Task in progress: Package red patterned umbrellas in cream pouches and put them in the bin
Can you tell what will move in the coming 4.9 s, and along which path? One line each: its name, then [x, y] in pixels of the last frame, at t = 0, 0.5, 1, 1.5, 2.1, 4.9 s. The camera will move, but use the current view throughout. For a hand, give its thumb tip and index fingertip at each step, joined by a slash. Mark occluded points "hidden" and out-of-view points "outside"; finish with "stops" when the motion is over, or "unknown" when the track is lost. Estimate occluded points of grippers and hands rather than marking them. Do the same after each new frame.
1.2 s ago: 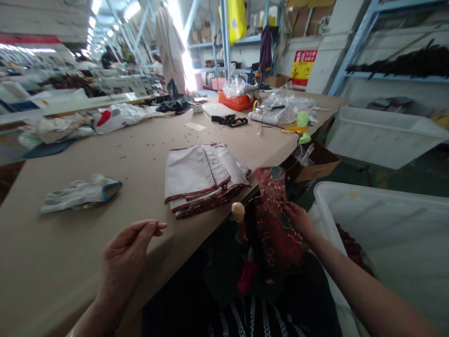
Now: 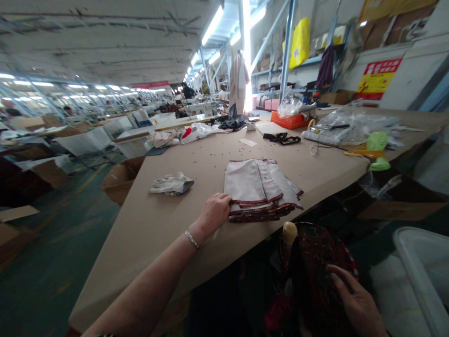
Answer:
red patterned fabric pouch with cream lining: [319, 276] [317, 274] [316, 266] [330, 253] stops
red patterned fabric pouch with cream lining: [245, 182] [245, 182] [245, 182] [247, 186] [266, 210] [273, 248]
left hand: [227, 205]/[233, 203] [226, 206]/[234, 202] [225, 207]/[233, 204] [232, 199]/[237, 201] [246, 242]/[242, 244] [277, 249]/[274, 243]
right hand: [333, 276]/[327, 269] [322, 282]/[316, 275] [311, 293]/[305, 286] [272, 243]/[265, 231] [288, 265]/[274, 260] [294, 249]/[292, 248]

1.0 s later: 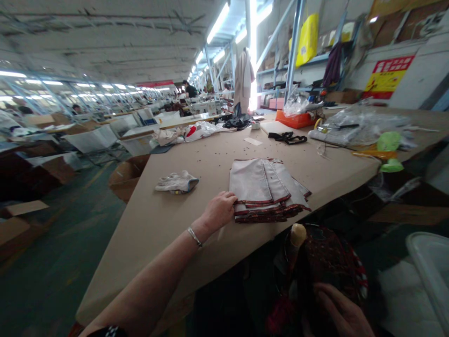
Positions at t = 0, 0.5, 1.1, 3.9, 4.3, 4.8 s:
red patterned fabric pouch with cream lining: [324, 270] [342, 258] [342, 258] [342, 258] [342, 258] hidden
red patterned fabric pouch with cream lining: [250, 182] [253, 185] [273, 211] [279, 250] [299, 221] [336, 282]
left hand: [230, 206]/[239, 204] [239, 198]/[244, 201] [254, 243]/[249, 245] [284, 251]/[280, 245] [288, 224]/[285, 217] [247, 206]/[253, 203]
right hand: [319, 297]/[313, 290] [282, 246]/[273, 233] [296, 268]/[281, 263] [301, 252]/[299, 250] [318, 222]/[313, 217] [351, 262]/[351, 263]

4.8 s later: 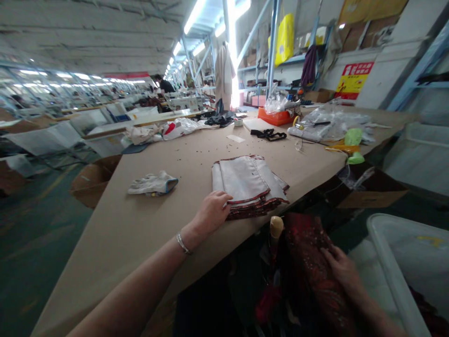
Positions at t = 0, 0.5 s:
right hand: [323, 247]/[324, 247] [316, 231]/[314, 221]

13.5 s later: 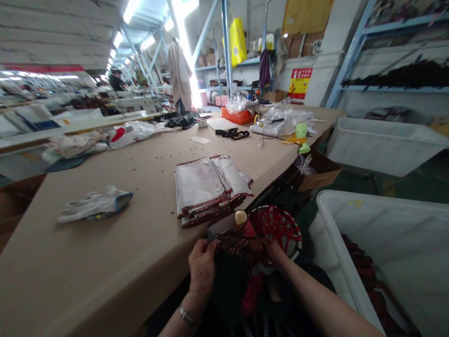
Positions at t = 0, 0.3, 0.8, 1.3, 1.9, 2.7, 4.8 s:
red patterned fabric pouch with cream lining: [239, 243] [231, 222] hidden hidden [272, 233] hidden hidden
red patterned fabric pouch with cream lining: [199, 184] [199, 184] [199, 184] [199, 184] [197, 189] [200, 232] [244, 221]
left hand: [217, 237]/[215, 244] [215, 220]/[212, 223] [170, 206]/[170, 208] [183, 211]/[191, 207] [186, 207]/[192, 209] [219, 249]/[214, 256] [218, 204]/[219, 208]

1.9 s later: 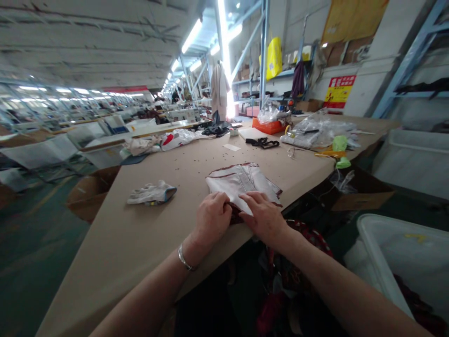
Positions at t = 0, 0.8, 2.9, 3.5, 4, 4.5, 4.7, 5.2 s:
red patterned fabric pouch with cream lining: [235, 190] [235, 229] [275, 227] [260, 232] [263, 214] [299, 252] [307, 262] [298, 259]
left hand: [223, 205]/[228, 207] [250, 248]/[245, 255] [251, 207]/[251, 211] [262, 242]/[256, 229] [255, 216]/[255, 211] [218, 211]/[220, 210] [225, 214]/[230, 209] [226, 205]/[231, 206]
right hand: [244, 212]/[239, 199] [269, 247]/[264, 251] [276, 228]/[266, 229] unknown

